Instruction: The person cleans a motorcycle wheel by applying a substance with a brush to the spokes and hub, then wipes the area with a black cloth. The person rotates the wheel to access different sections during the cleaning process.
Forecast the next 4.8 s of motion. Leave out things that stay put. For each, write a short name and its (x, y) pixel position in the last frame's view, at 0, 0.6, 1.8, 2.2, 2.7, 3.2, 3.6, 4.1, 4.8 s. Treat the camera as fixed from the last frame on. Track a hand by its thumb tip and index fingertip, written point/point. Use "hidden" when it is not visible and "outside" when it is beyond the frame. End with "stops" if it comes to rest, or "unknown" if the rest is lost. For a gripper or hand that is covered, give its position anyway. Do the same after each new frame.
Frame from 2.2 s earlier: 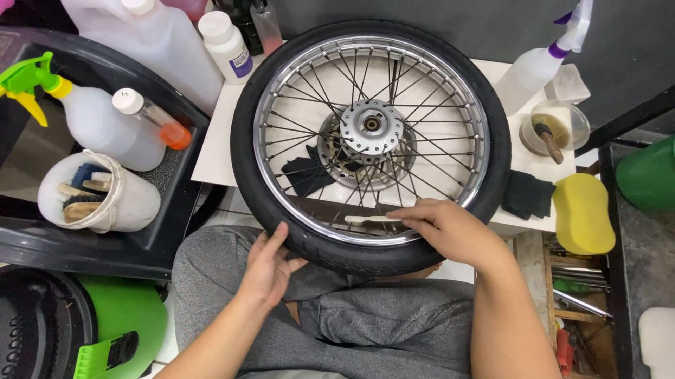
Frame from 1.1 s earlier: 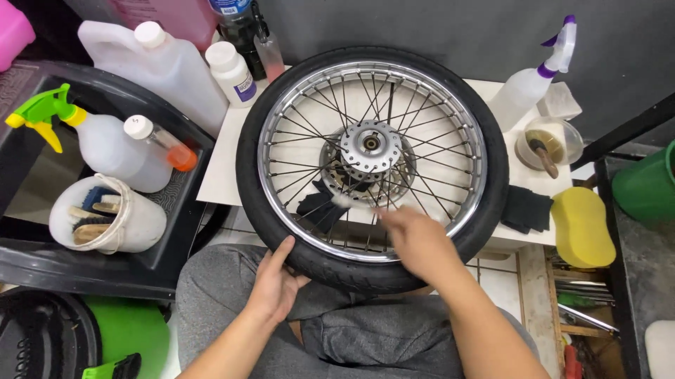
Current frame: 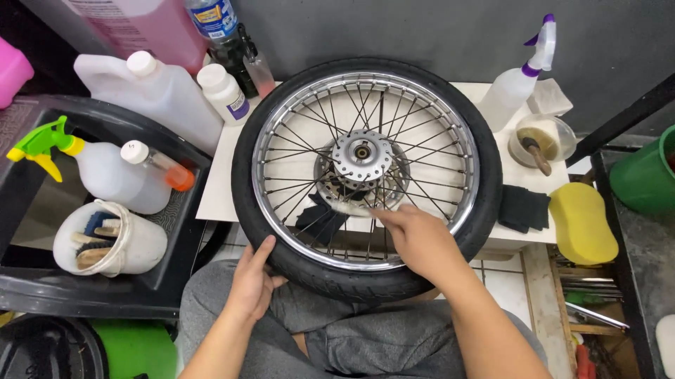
white toothbrush: (364, 213) (370, 244) (385, 184) (372, 199) (362, 217) (369, 204) (366, 233) (373, 236) (374, 185)
left hand: (271, 237)/(274, 229) (274, 244)/(274, 232) (271, 230)/(281, 231) (296, 260)/(298, 248) (277, 249)/(280, 240) (287, 259)/(289, 249) (271, 242)/(257, 249) (269, 236)/(277, 232) (284, 258)/(283, 244)
right hand: (391, 221)/(368, 210) (402, 243)/(378, 240) (407, 201)/(397, 188) (402, 214)/(383, 199) (379, 227)/(359, 214) (396, 216)/(376, 204) (400, 236)/(376, 230) (405, 237)/(384, 235) (396, 204)/(383, 188)

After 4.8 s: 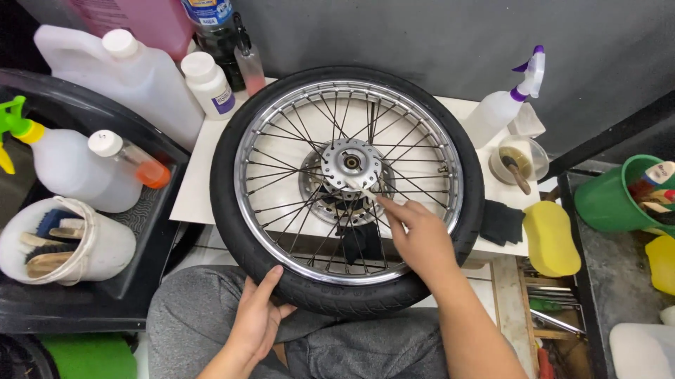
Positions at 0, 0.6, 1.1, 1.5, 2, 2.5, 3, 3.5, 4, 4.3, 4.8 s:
white toothbrush: (369, 195) (379, 194) (386, 193) (388, 181) (381, 183) (384, 173) (377, 159) (363, 156) (342, 158) (343, 167) (350, 181)
left hand: (275, 269)/(271, 253) (278, 269)/(272, 251) (279, 258)/(234, 238) (282, 257)/(226, 240) (268, 230)/(208, 216) stops
right hand: (391, 215)/(378, 198) (401, 212)/(388, 195) (411, 210)/(393, 196) (400, 202)/(391, 184) (390, 205)/(381, 190) (396, 194)/(386, 180) (388, 181)/(383, 170) (376, 166)/(366, 161) (361, 173)/(347, 164) (361, 183)/(344, 172) (366, 201)/(356, 186)

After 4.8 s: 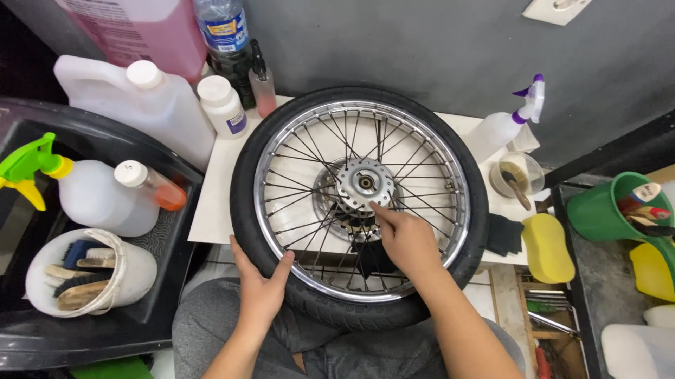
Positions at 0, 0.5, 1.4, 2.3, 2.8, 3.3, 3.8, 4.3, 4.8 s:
spoked motorcycle wheel: (359, 206) (359, 207) (358, 208) (360, 209) (361, 209) (365, 207) (368, 210) stops
white toothbrush: (365, 201) (379, 200) (382, 190) (376, 196) (390, 199) (356, 230) (354, 238) (364, 242) (362, 261)
left hand: (288, 252)/(229, 236) (288, 252)/(228, 237) (287, 251)/(227, 238) (288, 252)/(229, 238) (286, 251)/(229, 237) (263, 254)/(230, 244) (278, 269)/(235, 259) (299, 292)/(252, 283) (279, 265)/(256, 262)
right hand: (382, 221)/(371, 205) (396, 226)/(388, 208) (396, 211)/(388, 197) (387, 215)/(376, 201) (404, 221)/(396, 207) (372, 255)/(360, 235) (371, 262)/(358, 242) (380, 263)/(366, 243) (386, 277)/(368, 264)

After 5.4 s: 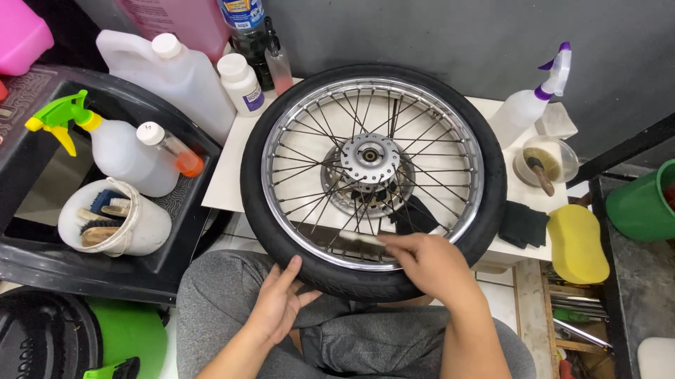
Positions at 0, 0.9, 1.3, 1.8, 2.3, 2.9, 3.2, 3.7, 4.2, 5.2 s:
white toothbrush: (369, 239) (388, 199) (391, 202) (390, 205) (397, 216) (370, 223) (370, 220) (368, 205) (373, 226) (370, 219)
left hand: (296, 259)/(301, 249) (285, 251)/(282, 236) (296, 258)/(287, 241) (297, 258)/(288, 240) (302, 265)/(290, 247) (318, 273)/(309, 255) (283, 246)/(271, 230) (284, 247)/(277, 229) (285, 241)/(269, 232) (264, 226)/(270, 224)
right hand: (393, 249)/(375, 242) (406, 218)/(395, 206) (408, 224)/(397, 208) (405, 223)/(394, 211) (417, 236)/(404, 224) (388, 239)/(371, 224) (392, 236)/(377, 222) (384, 220)/(372, 205) (393, 241)/(380, 231) (395, 238)/(383, 226)

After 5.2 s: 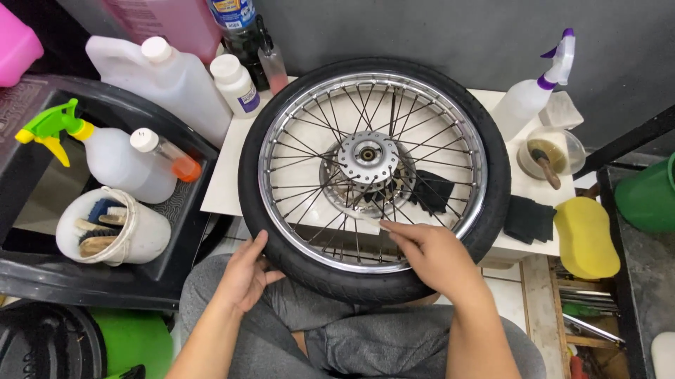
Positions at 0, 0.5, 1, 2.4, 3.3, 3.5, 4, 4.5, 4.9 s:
white toothbrush: (370, 220) (370, 242) (385, 204) (358, 202) (364, 223) (358, 238) (376, 216) (361, 254) (379, 233)
left hand: (263, 230)/(270, 227) (282, 253)/(290, 250) (301, 269)/(306, 260) (285, 254)/(278, 236) (270, 229)/(270, 234) (261, 215)/(260, 215) (269, 235)/(276, 230) (288, 259)/(295, 247) (301, 270)/(271, 264)
right hand: (396, 239)/(384, 226) (396, 252)/(379, 243) (408, 224)/(393, 209) (375, 215)/(362, 203) (382, 239)/(369, 228) (379, 244)/(368, 236) (396, 235)/(383, 226) (385, 260)/(369, 254) (406, 243)/(388, 235)

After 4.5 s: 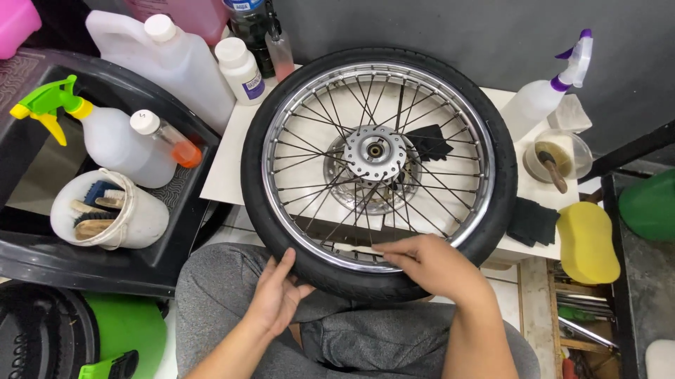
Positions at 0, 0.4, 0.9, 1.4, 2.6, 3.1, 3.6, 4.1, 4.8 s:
white toothbrush: (364, 249) (383, 229) (360, 205) (357, 218) (365, 199) (369, 219) (362, 249) (396, 194) (352, 210)
left hand: (290, 251)/(297, 239) (303, 263)/(271, 256) (273, 220)/(272, 222) (283, 240)/(287, 238) (281, 239)/(284, 235) (265, 206)/(272, 211) (266, 215)/(276, 218) (279, 242)/(290, 240) (284, 247)/(293, 240)
right hand: (388, 257)/(372, 250) (411, 240)/(392, 231) (376, 228)/(369, 218) (372, 237)/(365, 226) (384, 217)/(372, 207) (389, 239)/(374, 229) (384, 258)/(371, 250) (419, 217)/(406, 201) (360, 232)/(353, 212)

